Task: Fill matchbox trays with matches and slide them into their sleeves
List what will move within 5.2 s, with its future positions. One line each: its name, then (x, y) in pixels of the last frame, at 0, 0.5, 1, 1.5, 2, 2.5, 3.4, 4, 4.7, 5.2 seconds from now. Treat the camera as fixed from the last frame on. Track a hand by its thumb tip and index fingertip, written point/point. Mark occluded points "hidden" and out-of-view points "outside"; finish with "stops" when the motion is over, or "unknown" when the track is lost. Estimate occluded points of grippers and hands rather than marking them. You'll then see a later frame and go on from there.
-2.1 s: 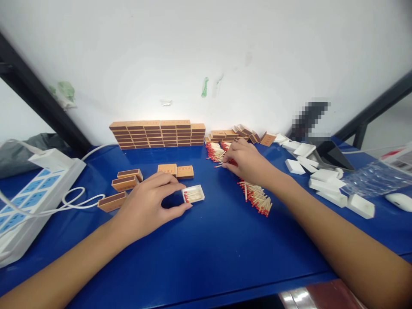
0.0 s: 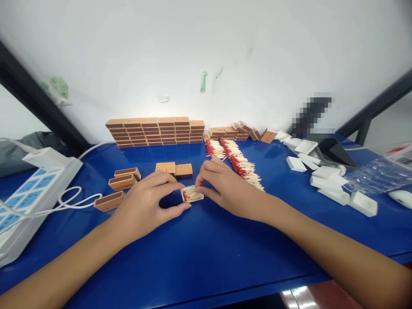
white matchbox tray: (192, 194) (192, 194) (192, 194) (191, 195) (192, 196) (193, 198) (195, 198) stops
left hand: (187, 201)/(186, 192) (188, 202)/(186, 192) (187, 201)/(185, 192) (186, 202)/(185, 192) (187, 203)/(186, 192) (189, 207)/(188, 195) stops
right hand: (197, 188)/(199, 191) (199, 190)/(198, 193) (196, 191)/(196, 194) (193, 191)/(192, 193) (194, 200)/(192, 200) (192, 202)/(194, 203) (218, 161)/(217, 164) (223, 159)/(225, 162) (223, 155)/(224, 157) (212, 160)/(213, 164)

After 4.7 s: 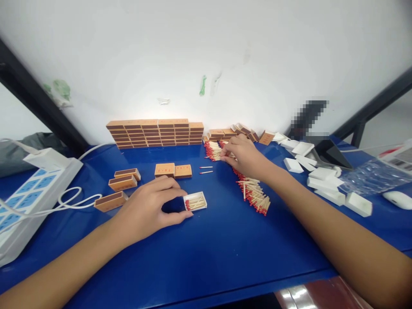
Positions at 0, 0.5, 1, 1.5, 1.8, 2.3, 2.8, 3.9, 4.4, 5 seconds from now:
small bunch of red-tipped matches: (206, 170) (206, 167) (206, 172) (192, 193) (193, 196) hidden hidden hidden hidden hidden
small bunch of red-tipped matches: hidden hidden hidden hidden hidden hidden (217, 160) (206, 191) (204, 189) (208, 198)
left hand: (190, 210)/(189, 198) (190, 210)/(189, 198) (189, 210)/(187, 199) (188, 205)/(185, 194) (187, 205)/(185, 195) (189, 207)/(187, 196) (189, 207)/(187, 196) (185, 203)/(184, 193) stops
right hand: (221, 156)/(222, 158) (210, 161)/(211, 165) (206, 171)/(209, 174) (195, 188)/(198, 190) (192, 191)/(195, 192) (223, 157)/(222, 158) (220, 158)/(220, 161) (206, 184)/(207, 182) (203, 186)/(207, 187) (215, 193)/(217, 198)

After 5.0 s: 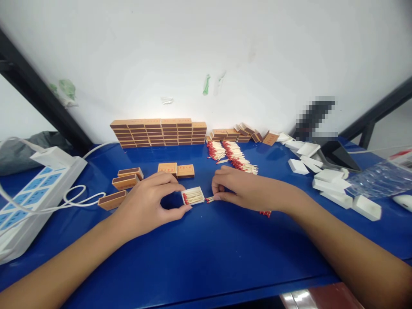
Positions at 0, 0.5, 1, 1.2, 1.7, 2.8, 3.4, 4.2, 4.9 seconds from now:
small bunch of red-tipped matches: (211, 199) (213, 198) (198, 196) hidden hidden hidden hidden hidden hidden
small bunch of red-tipped matches: hidden hidden hidden hidden (221, 162) (196, 196) hidden hidden hidden
right hand: (218, 194)/(220, 199) (219, 194)/(223, 201) (206, 190)/(208, 192) (231, 157)/(232, 161) (223, 160)/(226, 165) (197, 191)/(199, 195) (223, 160)/(221, 160) (222, 157)/(224, 161) (220, 158)/(220, 161)

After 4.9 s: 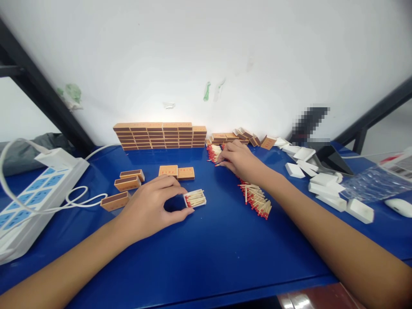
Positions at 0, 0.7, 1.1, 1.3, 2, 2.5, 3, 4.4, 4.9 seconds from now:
small bunch of red-tipped matches: (220, 164) (219, 166) (204, 182) (201, 184) (200, 186) (198, 189) (194, 193) hidden hidden
right hand: (219, 161)/(219, 164) (218, 163)/(219, 166) (204, 180)/(205, 182) (201, 183)/(203, 185) (201, 184)/(203, 187) (200, 185)/(201, 190) (202, 189)/(202, 188) (196, 199)/(200, 200) (199, 184)/(203, 188)

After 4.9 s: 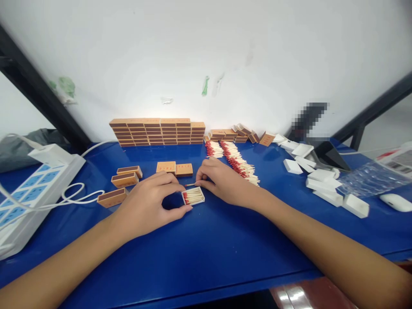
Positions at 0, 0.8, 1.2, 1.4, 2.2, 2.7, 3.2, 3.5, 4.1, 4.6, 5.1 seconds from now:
small bunch of red-tipped matches: hidden hidden (217, 159) (216, 162) (210, 173) (208, 173) (208, 174) (208, 175) (209, 176) (206, 177) (199, 183)
right hand: (197, 181)/(201, 185) (219, 159)/(218, 161) (219, 158)/(218, 160) (219, 160)/(219, 162) (214, 170)/(215, 174) (212, 170)/(211, 174) (211, 171)/(211, 174) (212, 173)/(215, 176) (211, 178)/(214, 178) (209, 175)/(211, 179) (203, 182)/(206, 184)

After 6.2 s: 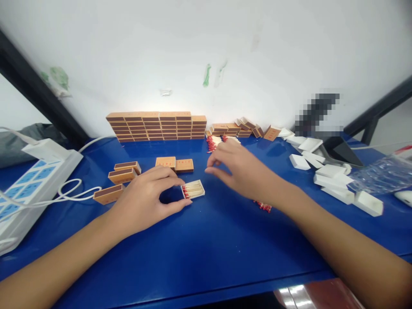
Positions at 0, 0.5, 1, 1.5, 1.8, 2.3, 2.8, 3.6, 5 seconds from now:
small bunch of red-tipped matches: hidden hidden (217, 152) (218, 155) (217, 160) (216, 168) (217, 168) (215, 169) (194, 190)
right hand: (208, 167)/(210, 170) (223, 155)/(220, 153) (222, 154)/(217, 152) (220, 155)/(222, 156) (219, 156)/(221, 159) (220, 164)/(215, 164) (222, 166)/(223, 170) (218, 166)/(221, 170) (197, 187)/(199, 190)

